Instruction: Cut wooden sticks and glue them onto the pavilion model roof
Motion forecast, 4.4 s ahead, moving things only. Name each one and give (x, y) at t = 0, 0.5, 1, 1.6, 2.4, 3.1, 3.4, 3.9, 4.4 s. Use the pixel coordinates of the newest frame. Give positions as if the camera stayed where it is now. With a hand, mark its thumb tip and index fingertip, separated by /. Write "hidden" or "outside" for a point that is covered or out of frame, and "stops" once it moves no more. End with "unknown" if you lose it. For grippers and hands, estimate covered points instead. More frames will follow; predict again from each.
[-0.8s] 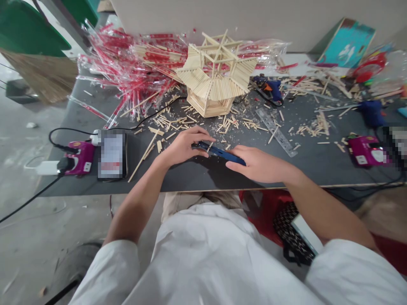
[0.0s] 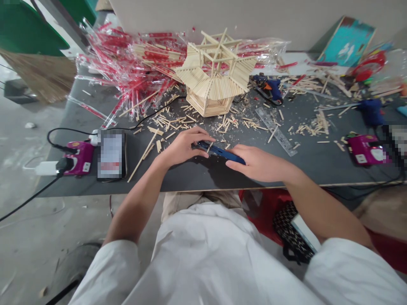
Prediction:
blue cutting pliers: (223, 152) (222, 153) (223, 153) (223, 153) (224, 153) (222, 152) (227, 149) (230, 146) (230, 145)
short wooden stick: (210, 147) (209, 147) (210, 147) (209, 147) (210, 146) (208, 144) (212, 139) (219, 134) (220, 134)
left hand: (211, 156)/(215, 142) (210, 155)/(215, 141) (209, 155)/(215, 142) (210, 154)/(215, 142) (210, 155)/(215, 142) (208, 150)/(213, 137) (202, 144)/(199, 144) (217, 140)/(215, 148) (219, 138)/(216, 148)
right hand: (227, 161)/(226, 160) (226, 161)/(226, 161) (227, 161)/(227, 162) (226, 161)/(226, 160) (227, 161)/(227, 161) (223, 158)/(230, 160) (227, 155)/(231, 158) (233, 152)/(236, 158) (233, 150)/(238, 160)

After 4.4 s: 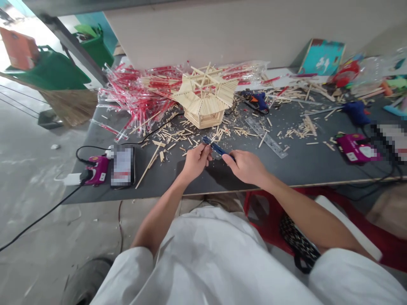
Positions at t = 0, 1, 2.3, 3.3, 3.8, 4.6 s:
blue cutting pliers: (222, 152) (251, 154) stops
left hand: (210, 146)/(210, 154) (198, 139)/(200, 139) (198, 145)/(198, 145) (197, 152)/(197, 153) (149, 168)/(146, 165) (150, 168)/(147, 168)
right hand: (224, 155)/(231, 164) (250, 157)/(261, 142) (205, 137)/(211, 141) (201, 149)/(203, 150) (198, 161)/(196, 159) (212, 152)/(207, 155)

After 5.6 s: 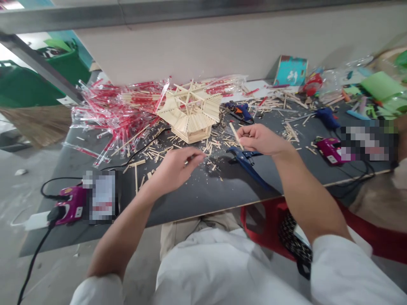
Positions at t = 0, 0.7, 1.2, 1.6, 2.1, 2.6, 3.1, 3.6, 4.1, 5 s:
short wooden stick: (236, 136) (216, 79) (193, 58) (190, 66) (188, 68) stops
left hand: (202, 159)/(204, 160) (212, 99)/(208, 106) (178, 83)/(184, 79) (180, 88)/(184, 84) (172, 85)/(174, 76) (164, 85)/(164, 78) (179, 76)/(181, 57) (180, 76)/(184, 54) (180, 75)/(185, 54) (180, 76)/(186, 52)
right hand: (236, 143)/(240, 144) (214, 87)/(221, 96) (189, 61)/(194, 71) (185, 69)/(192, 79) (184, 70)/(191, 79) (184, 69)/(191, 80) (182, 72)/(190, 81) (182, 71)/(190, 80) (182, 72)/(190, 82) (182, 75)/(188, 82)

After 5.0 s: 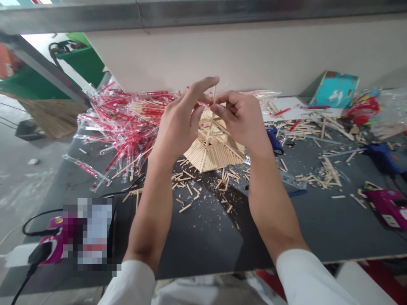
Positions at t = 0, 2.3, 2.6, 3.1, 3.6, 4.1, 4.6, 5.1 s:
left hand: (204, 108)/(218, 78) (199, 112)/(215, 79) (199, 113)/(216, 79) (199, 113)/(214, 77) (163, 109)/(164, 85) (170, 146)/(170, 134) (173, 148)/(171, 135) (175, 150)/(175, 137)

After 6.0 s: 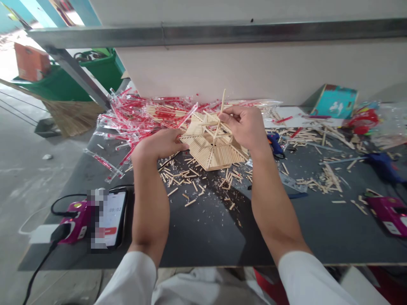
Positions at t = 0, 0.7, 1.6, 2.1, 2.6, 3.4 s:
short wooden stick: (223, 104) (223, 105) (224, 103) (224, 102) (224, 103) (176, 121)
left hand: (188, 147)/(187, 142) (189, 147)/(185, 143) (228, 143)/(223, 91) (228, 146)/(221, 95) (215, 115)/(219, 104) (183, 95)/(191, 106)
right hand: (219, 116)/(218, 120) (218, 114)/(219, 120) (220, 115)/(219, 118) (219, 114)/(219, 118) (221, 116)/(220, 119) (232, 197)/(226, 197)

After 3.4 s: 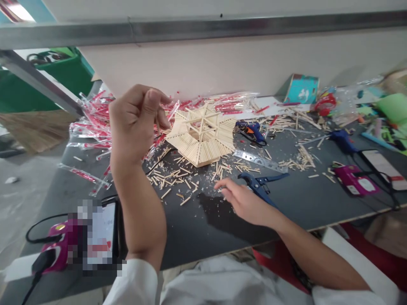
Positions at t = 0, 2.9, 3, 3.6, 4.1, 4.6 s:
short wooden stick: (157, 120) hidden hidden (160, 103) (163, 106) (168, 102)
blue glue gun with orange trigger: (252, 130) hidden (281, 45) (240, 90) (235, 91) (236, 91)
left hand: (160, 93)/(170, 104) (150, 88)/(158, 108) (154, 87)/(161, 108) (164, 91)/(167, 104) (165, 95)/(173, 105) (173, 90)/(182, 102)

